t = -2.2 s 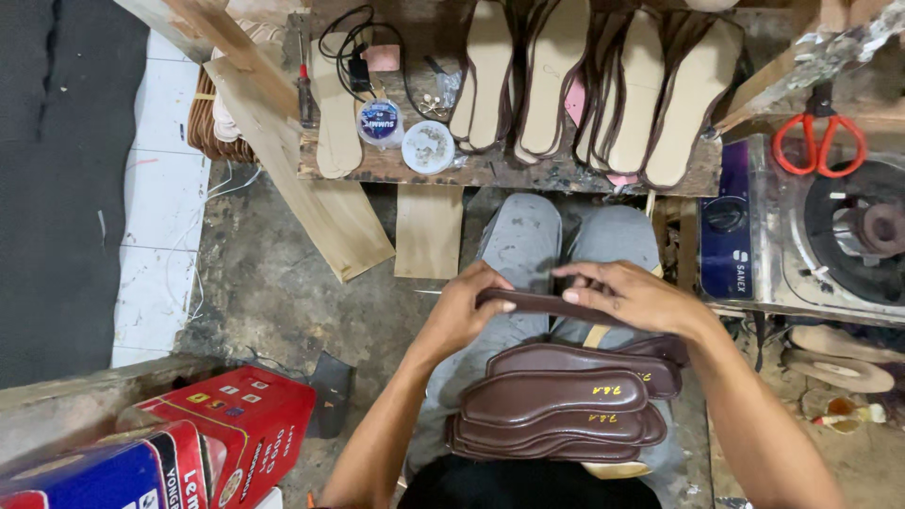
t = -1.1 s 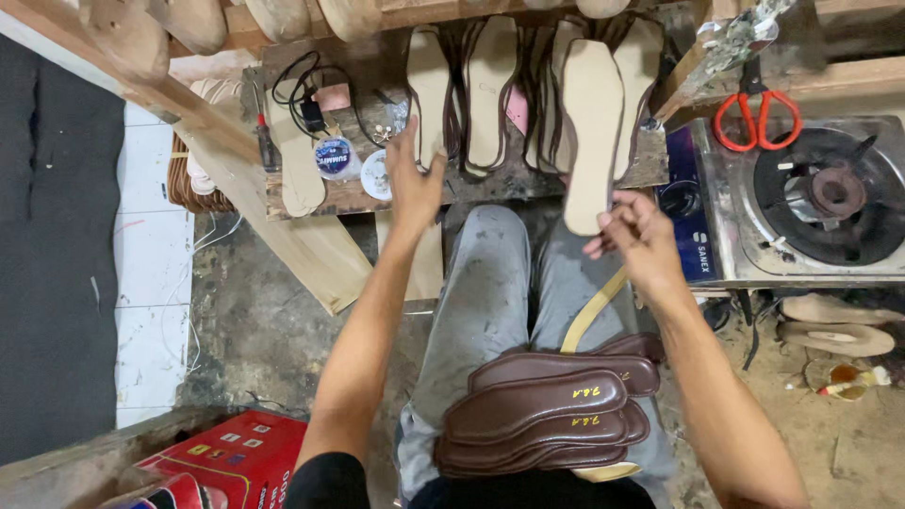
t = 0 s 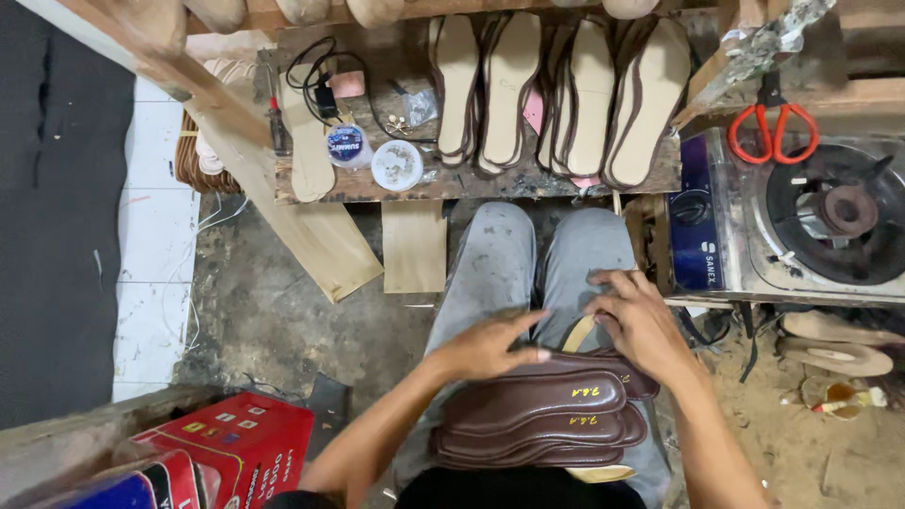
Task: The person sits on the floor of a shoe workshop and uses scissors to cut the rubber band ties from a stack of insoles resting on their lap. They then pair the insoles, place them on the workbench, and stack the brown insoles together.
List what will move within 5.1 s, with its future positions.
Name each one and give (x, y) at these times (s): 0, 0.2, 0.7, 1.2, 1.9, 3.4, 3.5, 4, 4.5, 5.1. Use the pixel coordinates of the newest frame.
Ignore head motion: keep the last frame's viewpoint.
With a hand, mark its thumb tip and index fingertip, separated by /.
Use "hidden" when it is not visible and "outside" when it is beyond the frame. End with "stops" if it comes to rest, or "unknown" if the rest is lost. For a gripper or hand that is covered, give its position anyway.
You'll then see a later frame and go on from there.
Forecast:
stack of brown insoles: (537, 413) (550, 419) (547, 453) (530, 465) (550, 384) (455, 254) (446, 252) (399, 258) (390, 234) (393, 238)
yellow rubber band strip: (580, 332) (606, 335) (741, 373) (694, 378) stops
brown-edged beige insole: hidden hidden hidden hidden hidden (499, 291) (492, 275) (439, 83) (391, 73) hidden
brown-edged beige insole: hidden hidden hidden hidden hidden hidden hidden (394, 257) (383, 222) (536, 104)
left hand: (546, 353)/(548, 304) (546, 425)/(551, 369) (519, 506)/(549, 439) outside/(549, 445) (486, 437)/(523, 382) (483, 315)/(480, 285) (469, 303)/(462, 274) (386, 283)/(401, 261) (384, 260)/(381, 238) (383, 257)/(400, 235)
right hand: (601, 318)/(587, 302) (633, 318)/(627, 307) (855, 376)/(872, 372) (843, 432)/(885, 399) (690, 401)/(682, 369) (522, 345)/(527, 332) (525, 324)/(530, 313) (462, 122)/(472, 107) (420, 194)/(414, 186) (527, 168)/(536, 154)

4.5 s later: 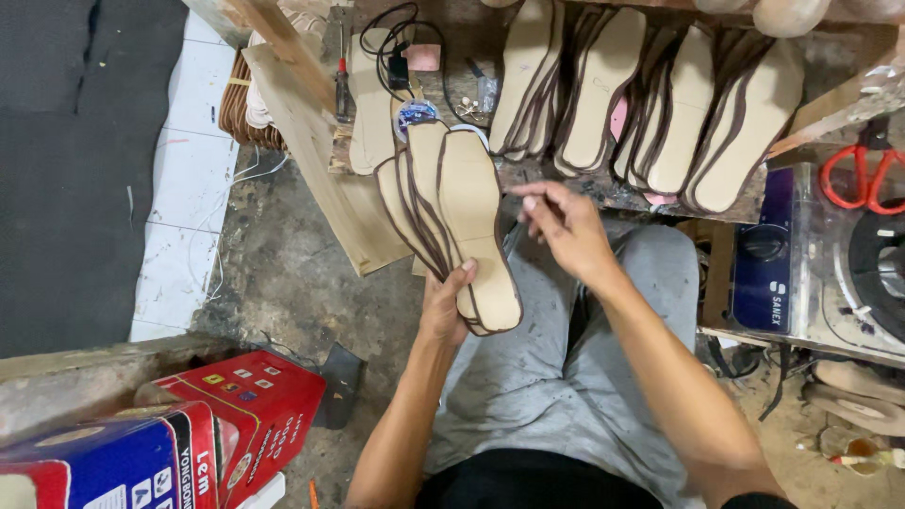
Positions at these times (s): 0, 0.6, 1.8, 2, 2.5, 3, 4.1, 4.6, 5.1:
stack of brown insoles: (450, 226) (472, 232) (533, 230) (533, 212) (533, 225) (526, 205) hidden hidden hidden
brown-edged beige insole: (477, 226) (669, 127) (707, 112) (707, 112) hidden hidden hidden hidden hidden
brown-edged beige insole: hidden hidden (528, 231) (535, 216) (685, 119) (695, 115) stops
brown insole with yellow lettering: hidden hidden hidden hidden (517, 236) (545, 215) (750, 130) stops
brown-edged beige insole: hidden hidden hidden hidden hidden (529, 201) (662, 158) (575, 93) (543, 87)
brown-edged beige insole: hidden hidden hidden hidden hidden (497, 188) (545, 229) (504, 229) (483, 156)
left hand: (471, 266)/(465, 240) (481, 268)/(493, 243) (537, 257)/(556, 237) (544, 251)/(543, 230) (538, 248)/(554, 225) (553, 239)/(551, 224) (548, 242)/(556, 230) (502, 235)/(501, 216) (480, 164)/(481, 149)
right hand: (526, 205)/(517, 194) (639, 193)/(648, 178) (690, 189)/(710, 169) (622, 251)/(616, 236) (695, 190)/(700, 179) (597, 273)/(595, 264) (650, 239)/(643, 235) (579, 160)/(579, 157) (544, 158)/(546, 153)

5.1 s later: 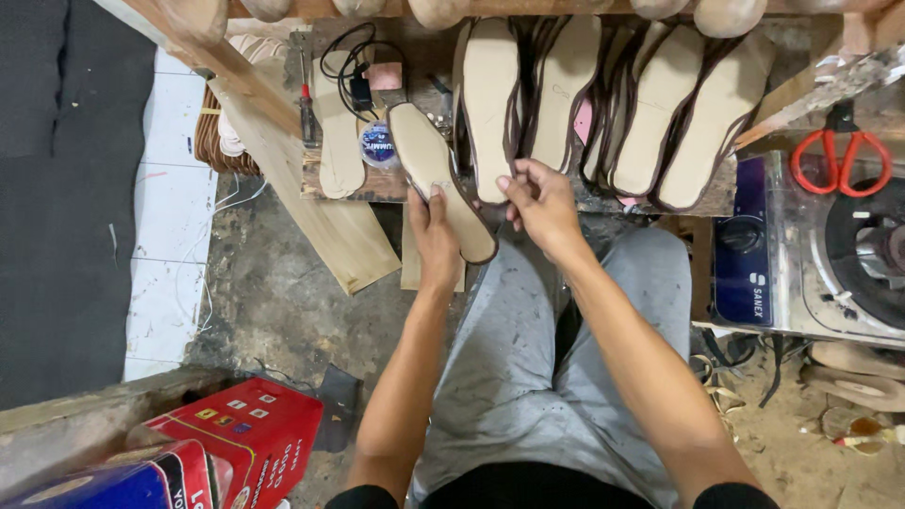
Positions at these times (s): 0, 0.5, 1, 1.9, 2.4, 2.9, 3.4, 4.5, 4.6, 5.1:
brown-edged beige insole: (491, 107) (491, 69) (494, 79) hidden hidden hidden hidden hidden hidden hidden
brown-edged beige insole: (438, 181) (437, 265) (445, 257) (519, 193) (688, 277) (691, 278) (680, 279) (549, 141) (533, 101) (517, 80)
left hand: (434, 190)/(436, 173) (428, 268)/(426, 251) (430, 269)/(436, 252) (448, 131)/(421, 105) (527, 110)/(469, 67) (579, 124)/(554, 60) (584, 134)/(552, 78) (492, 138)/(479, 109) (487, 123)/(479, 98) (549, 135)/(513, 87)
right hand: (498, 179)/(502, 172) (439, 134)/(454, 117) (486, 122)/(504, 105) (533, 242)/(536, 219) (682, 327)/(693, 307) (706, 332)/(715, 312) (701, 335)/(708, 316) (567, 206)/(587, 152) (552, 162)/(575, 115) (547, 187)/(556, 136)

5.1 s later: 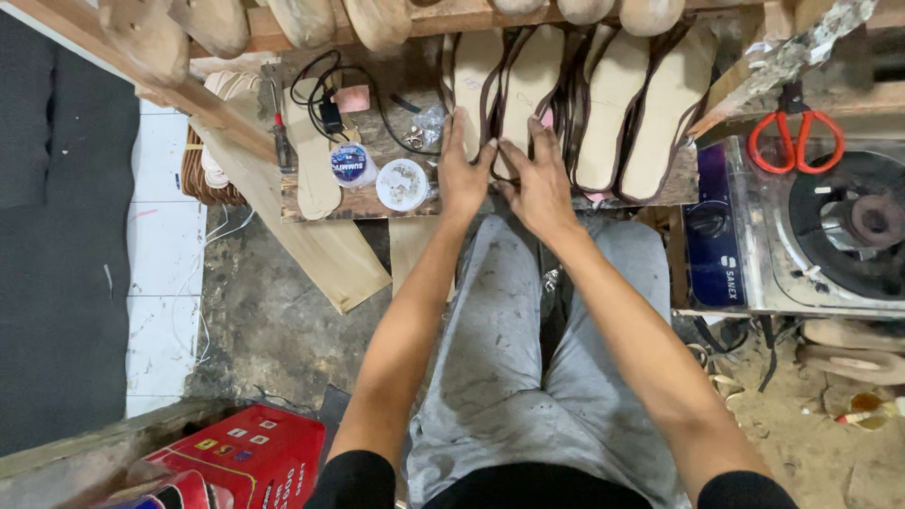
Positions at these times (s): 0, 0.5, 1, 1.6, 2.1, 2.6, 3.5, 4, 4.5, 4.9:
brown insole with yellow lettering: (667, 113) (667, 113) (667, 113) (667, 113) (667, 113) (667, 113) (663, 118) (545, 236) (536, 256) (542, 257)
brown-edged beige insole: (474, 88) (471, 123) stops
left hand: (498, 136)/(458, 94) (495, 164)/(449, 125) (524, 351)/(500, 303) (512, 351)/(485, 306) (496, 341)/(468, 295) (484, 315)/(454, 273) (468, 329)/(435, 290) (577, 303)/(571, 278) (475, 277)/(529, 243) (469, 275)/(547, 228)
right hand: (503, 186)/(504, 137) (542, 217)/(548, 175) (605, 343)/(672, 298) (587, 351)/(659, 299) (582, 380)/(640, 335) (617, 340)/(680, 295) (653, 211)/(692, 190) (590, 387)/(608, 358) (597, 430)/(574, 420) (590, 449)/(561, 435)

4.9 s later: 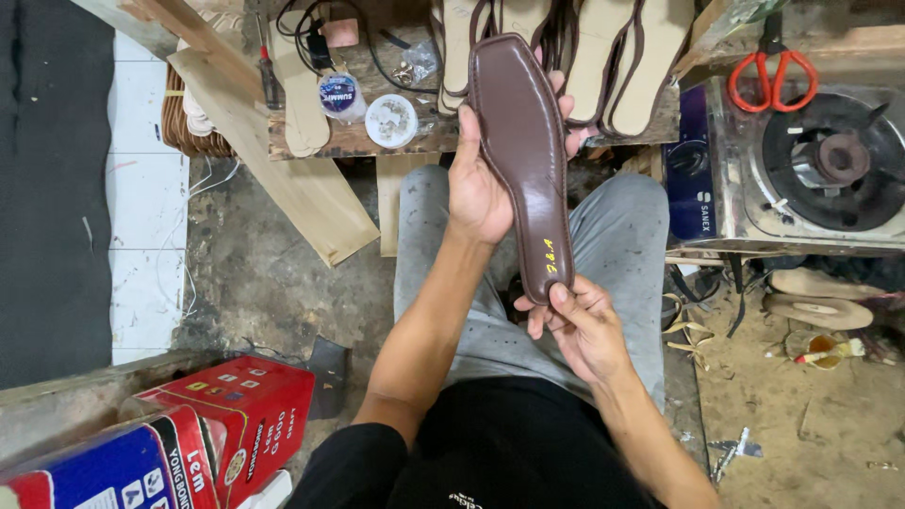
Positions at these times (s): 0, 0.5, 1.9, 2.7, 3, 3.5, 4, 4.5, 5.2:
brown insole with yellow lettering: (526, 167) (528, 175) (570, 334) (522, 190) (525, 188) (522, 142) (530, 150) stops
left hand: (458, 107)/(527, 68) (467, 111)/(533, 73) (562, 231)/(596, 221) (481, 114)/(499, 110) (479, 109)/(503, 107) (504, 118)/(554, 113) (511, 121)/(539, 125) (523, 130)/(541, 135) (541, 161)/(550, 151)
right hand: (561, 289)/(536, 283) (569, 293)/(543, 290) (593, 239)/(627, 148) (563, 274)/(539, 262) (568, 268)/(543, 252) (610, 224)/(556, 224) (569, 250)/(550, 232) (576, 253)/(557, 237) (567, 256)/(551, 238)

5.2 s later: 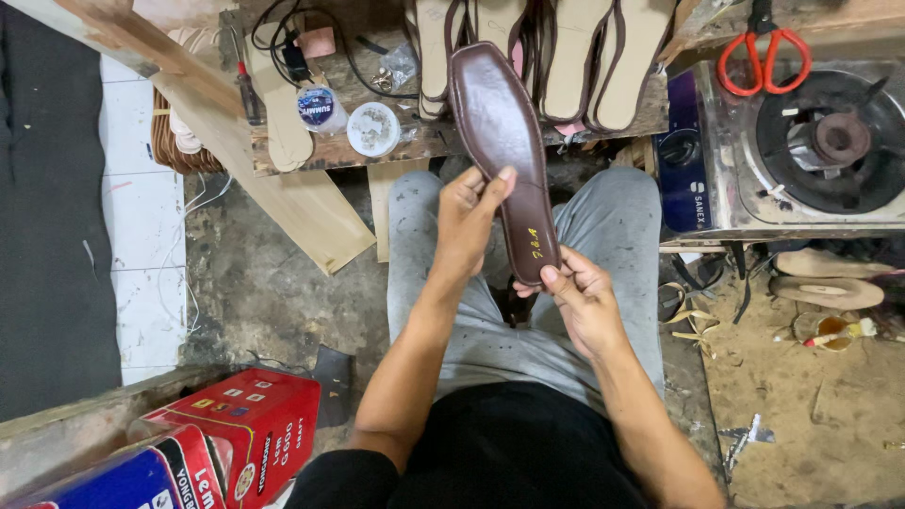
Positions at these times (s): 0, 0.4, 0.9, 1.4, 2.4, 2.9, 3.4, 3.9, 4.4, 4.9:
brown insole with yellow lettering: (509, 161) (514, 167) (519, 197) (497, 208) (496, 212) (494, 206) (586, 139) (640, 42) stops
left hand: (511, 175)/(521, 164) (505, 167)/(520, 157) (461, 135)/(524, 98) (435, 138)/(487, 108) (455, 142)/(472, 123) (442, 145)/(457, 117) (440, 243)/(425, 209) (437, 239)/(424, 206) (523, 165)/(519, 124) (602, 70)/(579, 16)
right hand: (546, 271)/(530, 251) (553, 274)/(535, 259) (562, 303)/(540, 287) (550, 297)/(522, 278) (543, 303)/(523, 283) (541, 298)/(525, 277) (614, 226)/(598, 209) (625, 138)/(648, 115) (629, 219)/(627, 211) (647, 222)/(640, 212)

